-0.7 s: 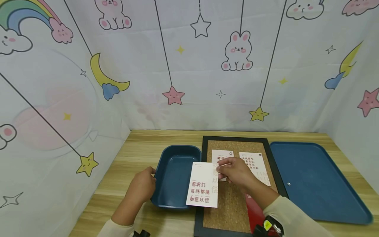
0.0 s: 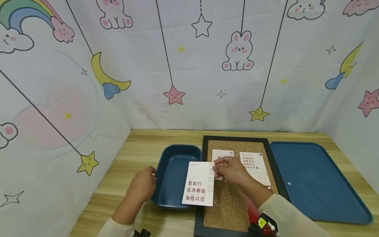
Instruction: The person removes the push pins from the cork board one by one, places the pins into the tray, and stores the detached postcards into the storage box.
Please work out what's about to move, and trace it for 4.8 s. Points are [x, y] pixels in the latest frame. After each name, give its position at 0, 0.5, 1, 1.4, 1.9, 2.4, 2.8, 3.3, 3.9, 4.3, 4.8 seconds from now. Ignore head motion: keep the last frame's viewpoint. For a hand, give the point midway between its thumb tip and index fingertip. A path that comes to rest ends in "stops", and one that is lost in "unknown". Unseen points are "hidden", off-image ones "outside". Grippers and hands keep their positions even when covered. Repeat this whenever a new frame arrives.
white postcard with red lettering: [198, 183] [195, 182] [192, 182] [190, 181] [187, 180] [185, 181] [186, 182] stops
right hand: [210, 164] [207, 164] [204, 164] [201, 162] [199, 162] stops

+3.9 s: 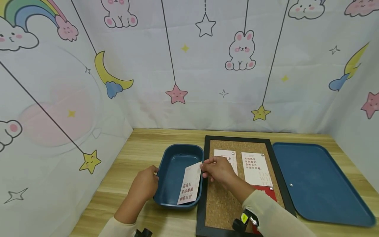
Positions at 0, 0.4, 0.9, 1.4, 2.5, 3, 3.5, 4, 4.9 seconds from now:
left hand: [155, 173] [155, 173] [155, 173] [155, 173] [154, 173] [155, 171] [161, 167] [175, 168] [205, 185]
right hand: [199, 164] [199, 164] [199, 163] [190, 168] [186, 170] [191, 168] [198, 166] [204, 165] [218, 165]

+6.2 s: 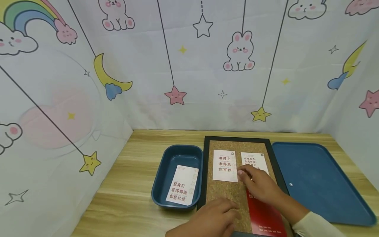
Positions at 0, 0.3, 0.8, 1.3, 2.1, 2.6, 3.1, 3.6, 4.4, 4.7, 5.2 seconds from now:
left hand: [234, 220] [239, 225] [245, 235] [246, 236] outside stops
right hand: [233, 169] [236, 171] [240, 175] [244, 176] [249, 180] [252, 181] [254, 182] [259, 184] [265, 187] stops

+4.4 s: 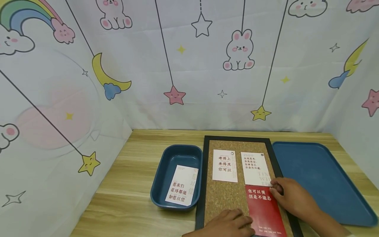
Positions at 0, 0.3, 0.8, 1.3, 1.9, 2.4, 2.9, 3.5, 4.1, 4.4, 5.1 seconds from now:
small silver push pin: [271, 188] [271, 188] [271, 188] hidden hidden hidden hidden hidden hidden hidden [282, 186]

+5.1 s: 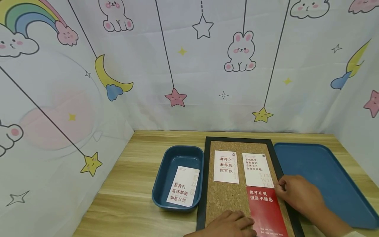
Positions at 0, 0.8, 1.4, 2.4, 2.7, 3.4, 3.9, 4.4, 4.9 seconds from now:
small silver push pin: [284, 188] [289, 187] [292, 187] [297, 188] hidden hidden hidden hidden hidden
right hand: [274, 187] [278, 187] [282, 187] [287, 186] [287, 186] [274, 190] [269, 192] [267, 192] [268, 189]

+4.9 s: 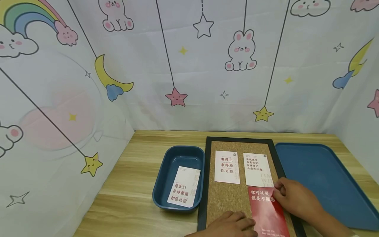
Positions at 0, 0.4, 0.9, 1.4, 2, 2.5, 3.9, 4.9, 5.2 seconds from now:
red postcard with white lettering: [268, 211] [268, 211] [268, 211] [268, 211] [269, 211] [269, 211] [261, 202] [251, 198] [249, 197]
left hand: outside outside outside [247, 230] [217, 189] [201, 179] [195, 181] [189, 181] [188, 181]
right hand: [270, 189] [270, 188] [271, 187] [271, 186] [271, 186] [272, 186] [266, 178] [257, 175] [255, 175]

